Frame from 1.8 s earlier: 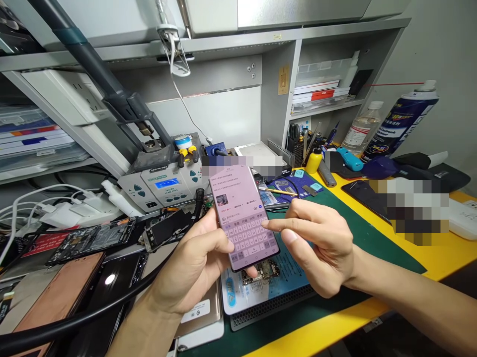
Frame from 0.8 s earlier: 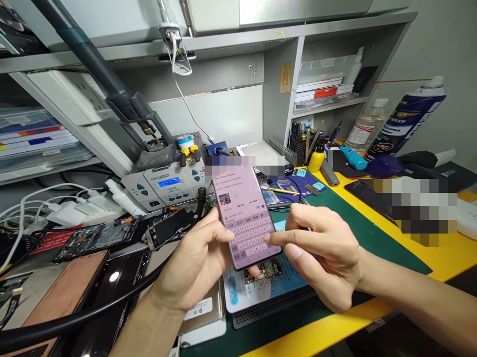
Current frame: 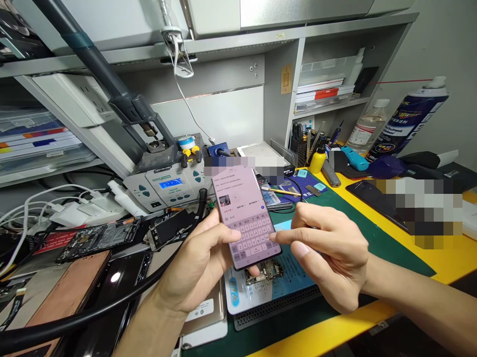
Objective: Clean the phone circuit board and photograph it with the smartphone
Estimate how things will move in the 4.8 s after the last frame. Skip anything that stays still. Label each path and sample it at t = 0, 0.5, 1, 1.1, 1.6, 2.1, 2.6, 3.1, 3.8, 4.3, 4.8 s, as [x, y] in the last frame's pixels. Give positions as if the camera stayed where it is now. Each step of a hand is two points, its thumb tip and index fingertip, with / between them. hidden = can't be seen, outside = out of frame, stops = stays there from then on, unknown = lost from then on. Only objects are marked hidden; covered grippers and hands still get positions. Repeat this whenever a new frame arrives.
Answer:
left hand: [245, 231]/[240, 192] [242, 239]/[239, 190] [240, 239]/[238, 191] [241, 239]/[239, 191] [243, 241]/[241, 190] [246, 248]/[246, 191] [245, 249]/[245, 192] [245, 245]/[244, 191] [243, 233]/[242, 192] [249, 222]/[242, 192] [249, 227]/[239, 189]
right hand: [298, 246]/[274, 245] [297, 244]/[275, 246] [297, 246]/[276, 248] [298, 246]/[277, 248] [295, 251]/[271, 247] [279, 253]/[256, 243] [279, 250]/[256, 241] [295, 253]/[271, 251] [290, 243]/[267, 236] stops

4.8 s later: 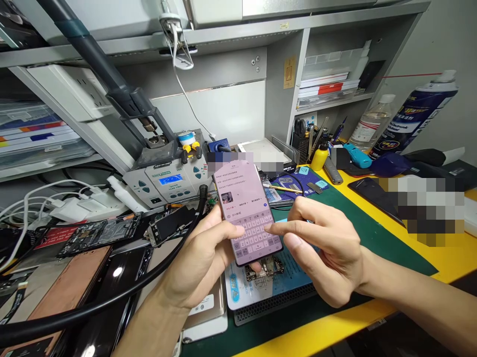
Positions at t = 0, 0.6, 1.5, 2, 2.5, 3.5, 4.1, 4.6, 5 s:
left hand: [249, 224]/[240, 185] [245, 217]/[245, 188] [246, 228]/[245, 188] [255, 240]/[250, 194] [250, 244]/[248, 190] [244, 229]/[244, 189] [241, 231]/[248, 192] [241, 237]/[245, 193] [249, 239]/[253, 198]
right hand: [292, 238]/[268, 234] [292, 239]/[269, 235] [292, 238]/[268, 234] [292, 243]/[268, 239] [289, 252]/[264, 246] [299, 241]/[277, 242] [299, 242]/[279, 248] [299, 245]/[277, 246] [295, 251]/[271, 248]

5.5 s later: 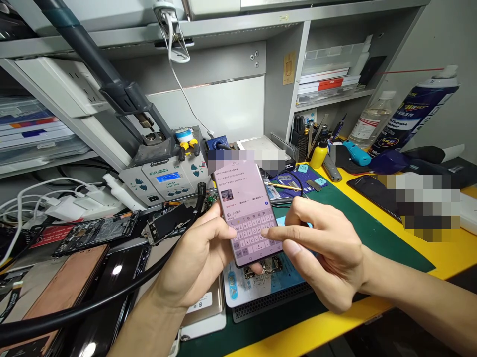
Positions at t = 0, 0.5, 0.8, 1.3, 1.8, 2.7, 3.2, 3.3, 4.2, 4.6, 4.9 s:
smartphone with lit screen: [247, 208] [247, 209] [247, 210] [246, 210] [247, 209] [247, 209] [247, 210] [247, 210] [244, 208] [226, 200] [222, 199]
left hand: [241, 230]/[243, 187] [251, 250]/[257, 199] [257, 248]/[257, 199] [249, 248]/[253, 196] [242, 232]/[241, 186] [248, 226]/[241, 185] [246, 235]/[241, 186] [244, 235]/[241, 186] [231, 229]/[240, 186] [215, 217]/[227, 184] [208, 216]/[222, 180]
right hand: [293, 246]/[268, 238] [295, 243]/[268, 239] [291, 239]/[267, 231] [290, 245]/[264, 238] [292, 241]/[266, 236] [298, 230]/[272, 231] [292, 216]/[267, 209] [292, 215]/[267, 209] [296, 205]/[275, 213] [292, 199]/[285, 222] [274, 222]/[272, 228]

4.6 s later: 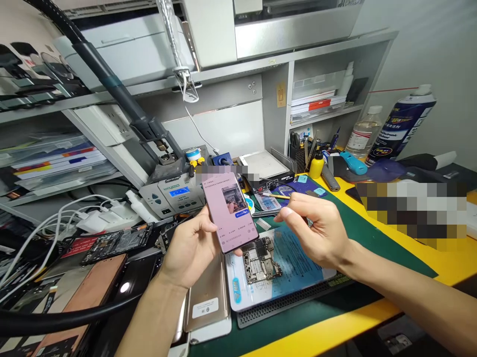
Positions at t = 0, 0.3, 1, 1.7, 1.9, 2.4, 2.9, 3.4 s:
smartphone with lit screen: [230, 210] [226, 209] [213, 267] [251, 276] [253, 279] [249, 275] [250, 283] [248, 282]
phone circuit board: [260, 260] [260, 260] [262, 257] [277, 236] [283, 232] [280, 228] [279, 230] [281, 232]
left hand: [220, 225]/[230, 196] [214, 224]/[226, 193] [189, 281]/[213, 238] [235, 276]/[250, 253] [241, 271]/[251, 270] [242, 253]/[239, 283] [248, 260]/[243, 293] [236, 354]/[225, 305]
right hand: [285, 208]/[281, 229] [272, 229]/[271, 235] [273, 281]/[259, 239] [283, 231]/[277, 219] [286, 230]/[280, 217] [293, 234]/[274, 209] [295, 235]/[272, 208] [298, 239]/[270, 213]

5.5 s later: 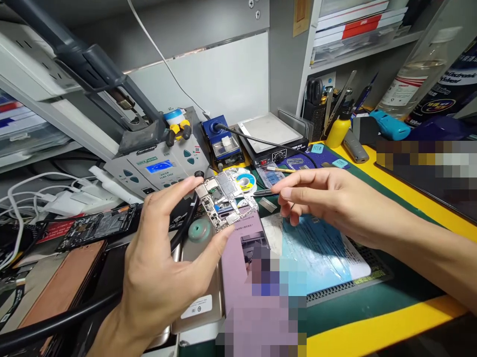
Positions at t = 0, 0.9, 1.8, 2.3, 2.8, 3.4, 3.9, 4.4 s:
phone circuit board: [227, 198] [248, 204] [245, 204] [240, 202] [251, 195] [255, 191] [254, 191] [252, 194]
left hand: [221, 229]/[195, 178] [241, 231]/[227, 190] [232, 231]/[223, 185] [231, 233]/[214, 188] [208, 240]/[209, 192] [218, 272]/[224, 205] [219, 267]/[223, 204] [219, 262]/[224, 204]
right hand: [273, 198]/[275, 199] [269, 218]/[265, 213] [268, 218]/[266, 213] [267, 221]/[262, 208] [268, 209]/[269, 203] [274, 202]/[273, 198] [273, 206]/[273, 199] [272, 208]/[271, 201]

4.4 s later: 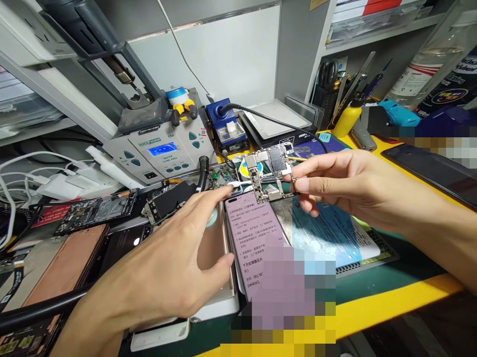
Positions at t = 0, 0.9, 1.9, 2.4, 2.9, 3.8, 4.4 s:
left hand: [230, 243]/[235, 186] [241, 244]/[231, 185] [241, 242]/[234, 185] [244, 251]/[235, 187] [243, 255]/[235, 188] [238, 240]/[234, 188] [236, 238]/[233, 188]

